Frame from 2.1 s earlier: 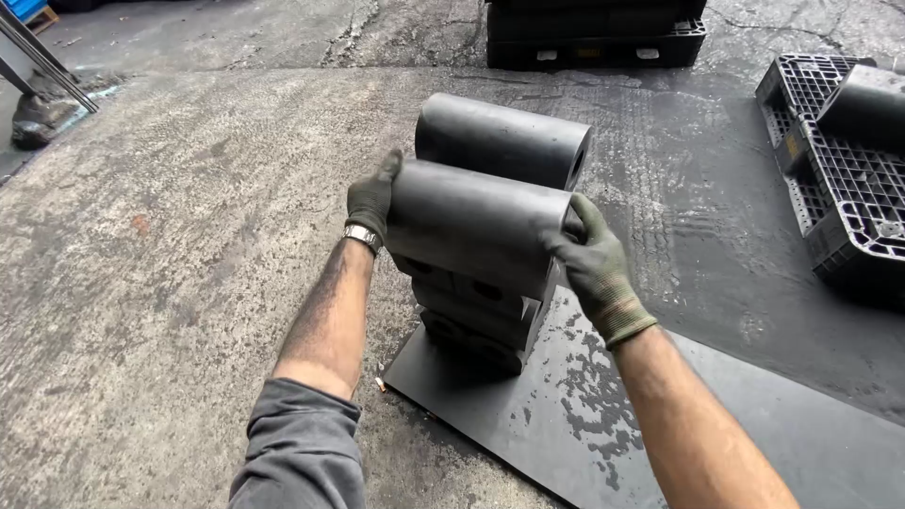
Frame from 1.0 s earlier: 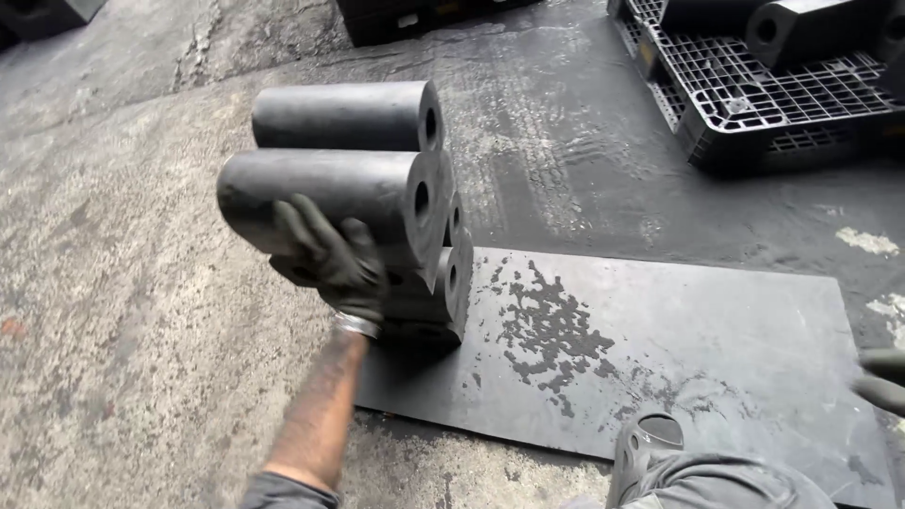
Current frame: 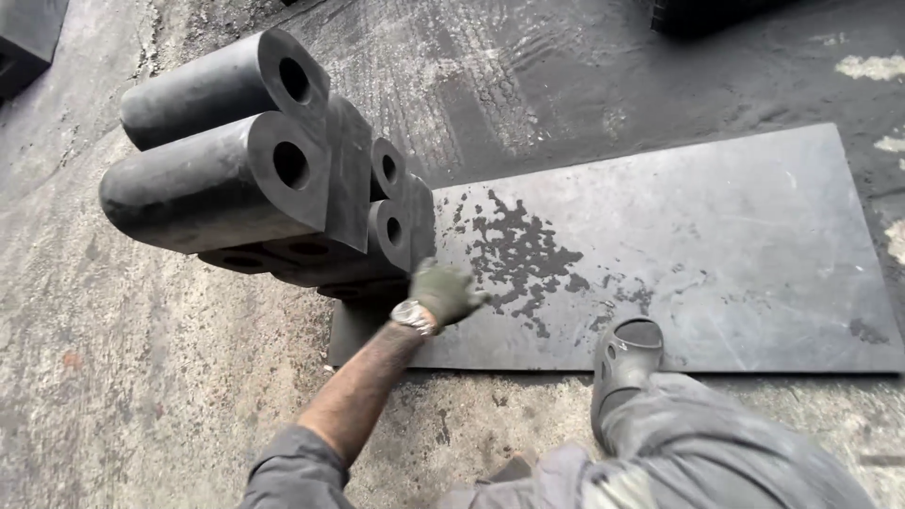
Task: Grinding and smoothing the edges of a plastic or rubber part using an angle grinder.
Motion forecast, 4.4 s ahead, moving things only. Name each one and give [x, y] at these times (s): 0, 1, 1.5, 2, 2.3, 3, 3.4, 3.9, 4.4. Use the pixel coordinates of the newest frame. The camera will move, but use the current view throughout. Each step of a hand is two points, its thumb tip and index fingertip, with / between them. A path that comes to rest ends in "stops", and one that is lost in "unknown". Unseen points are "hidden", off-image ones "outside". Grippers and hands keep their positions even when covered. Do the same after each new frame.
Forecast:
black D-shaped rubber block with bore: hidden outside [834, 365] [767, 310] [718, 271] [683, 286] [697, 278] [724, 279] [724, 279]
left hand: [490, 297]/[473, 280] [695, 291]/[674, 282] [667, 281]/[647, 277] [690, 239]/[666, 248] [747, 209]/[762, 205] [671, 216]/[691, 201] [665, 219]/[686, 208] [693, 225]/[696, 206] [698, 276]/[699, 252]
right hand: [856, 302]/[833, 290] outside [828, 421]/[834, 440] unknown

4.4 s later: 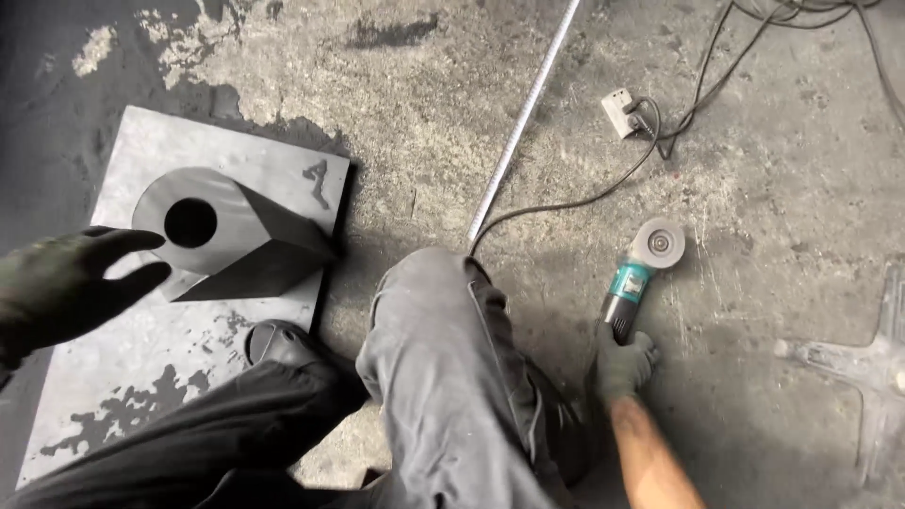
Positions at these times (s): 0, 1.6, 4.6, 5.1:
teal angle grinder with green disc: [636, 279] [197, 358] [316, 383] [342, 379]
left hand: [163, 276]/[153, 247] outside/[346, 488] unknown
right hand: [598, 321]/[627, 334] outside/[345, 408] [339, 414]/[357, 376] [390, 368]/[396, 348]

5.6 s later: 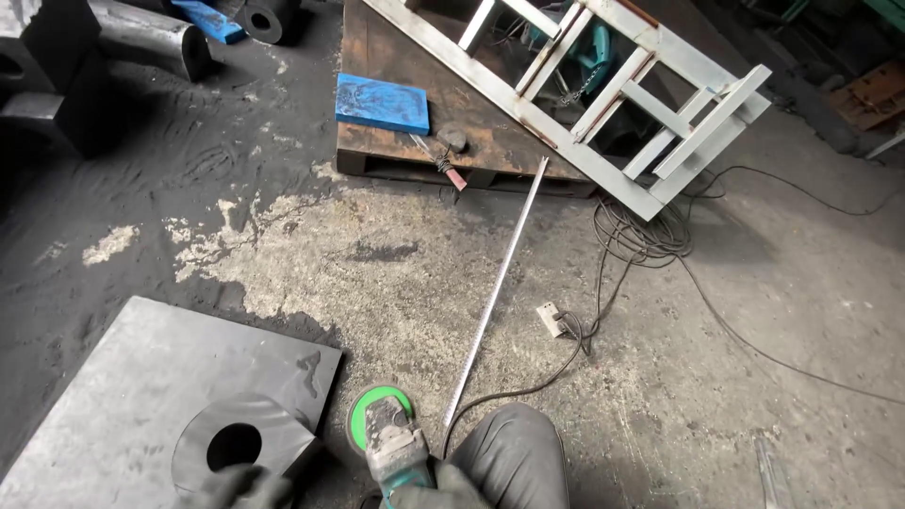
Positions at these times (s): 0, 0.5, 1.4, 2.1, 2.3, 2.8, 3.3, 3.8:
black D-shaped rubber block with bore: [243, 450] [231, 417] [239, 431] [250, 429] [250, 430] [248, 423] [246, 424] [238, 427]
teal angle grinder with green disc: [396, 455] [412, 480] [389, 503] [421, 480] [417, 462] [413, 452] [385, 464] [374, 456]
left hand: [228, 478]/[214, 463] [255, 359]/[237, 349] [251, 367]/[257, 356] [250, 364]/[253, 362] [251, 362]/[251, 361] [249, 369]/[255, 365] stops
right hand: [420, 459]/[413, 447] [406, 503]/[407, 499] outside [421, 504]/[414, 493] [414, 485]/[408, 474] [407, 476]/[409, 466] [372, 481]/[383, 466] [365, 477]/[369, 460]

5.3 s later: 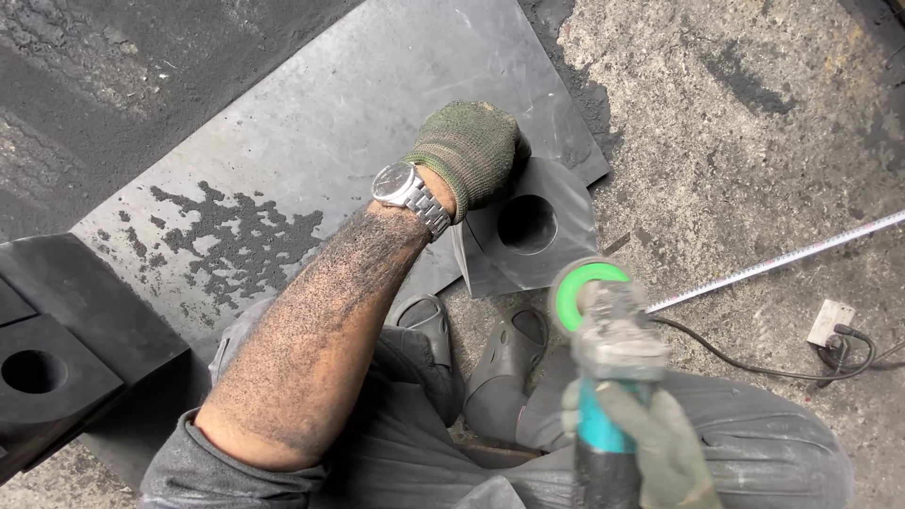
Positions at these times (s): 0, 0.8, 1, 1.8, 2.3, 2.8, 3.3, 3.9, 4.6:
teal angle grinder with green disc: [612, 373] [565, 389] [666, 375] [546, 403] [586, 372] [575, 376] [584, 375] [550, 371] [549, 375]
left hand: [509, 151]/[505, 152] [494, 164]/[509, 158] [504, 229]/[475, 174] [544, 177]/[564, 167] [517, 156]/[530, 139] [511, 165]/[515, 159] [518, 160]/[531, 144] [520, 160]/[524, 153] [520, 144]/[531, 129]
right hand: [601, 388]/[588, 366] [552, 420]/[541, 400] [667, 385]/[639, 358] [533, 443]/[528, 417] [572, 391]/[561, 370] [565, 399]/[550, 385] [568, 385]/[558, 377] [535, 386]/[531, 377] [539, 403]/[530, 383]

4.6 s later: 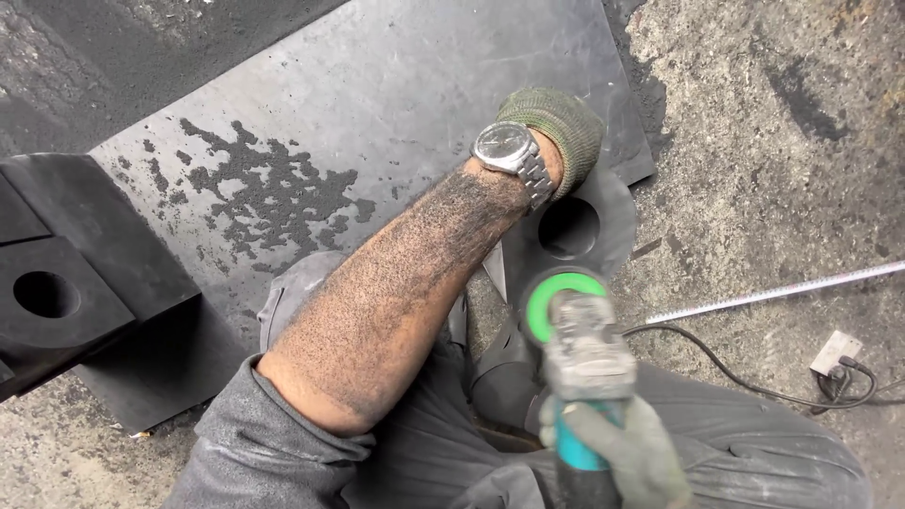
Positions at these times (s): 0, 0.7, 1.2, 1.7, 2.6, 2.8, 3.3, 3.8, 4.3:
teal angle grinder with green disc: [584, 385] [565, 401] [564, 403] [552, 400] [573, 357] [575, 383] [563, 342] [572, 374] [558, 385]
left hand: [565, 142]/[576, 126] [556, 151]/[561, 140] [561, 145]/[562, 137] [557, 148]/[557, 141] [563, 141]/[567, 131] [562, 142]/[570, 127] [566, 136]/[587, 119] [563, 133]/[571, 121] [563, 136]/[568, 128]
right hand: [574, 413]/[562, 390] [555, 439]/[542, 410] [555, 442]/[542, 410] [544, 436]/[534, 401] [559, 384]/[551, 369] [565, 412]/[553, 392] [549, 365]/[540, 360] [561, 404]/[552, 382] [547, 424]/[540, 393]

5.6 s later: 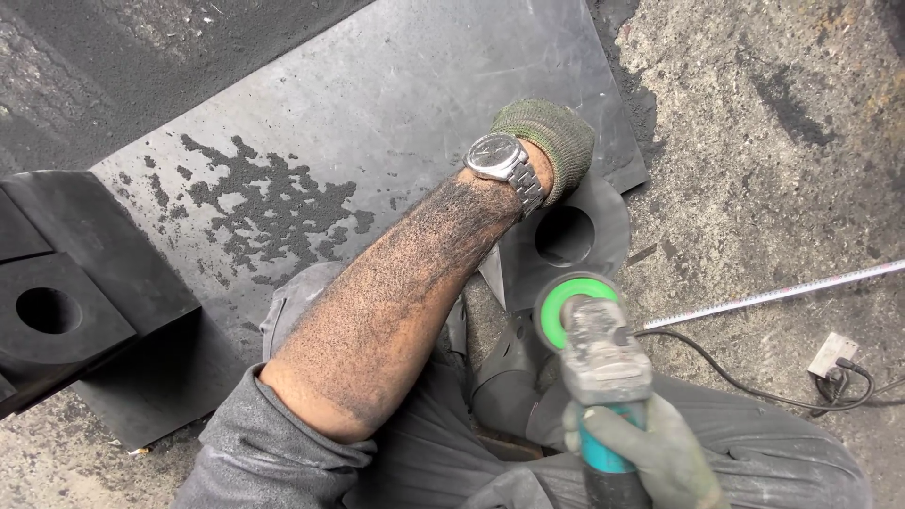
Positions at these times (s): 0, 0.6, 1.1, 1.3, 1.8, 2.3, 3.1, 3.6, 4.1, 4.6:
teal angle grinder with green disc: [602, 386] [568, 386] [584, 390] [623, 391] [610, 374] [592, 356] [617, 373] [626, 369] [629, 380] [647, 363]
left hand: [569, 145]/[573, 137] [568, 143]/[576, 131] [568, 144]/[568, 139] [566, 146]/[564, 138] [564, 148]/[563, 142] [567, 147]/[567, 142] [557, 155]/[553, 150] [555, 156]/[548, 152] [547, 151]/[539, 148] [537, 169]/[538, 160]
right hand: [591, 414]/[580, 400] [558, 418]/[552, 394] [575, 424]/[566, 394] [611, 417]/[600, 400] [597, 396]/[581, 381] [578, 377]/[567, 351] [604, 396]/[589, 379] [614, 394]/[598, 368] [621, 408]/[603, 384] [642, 383]/[620, 361]

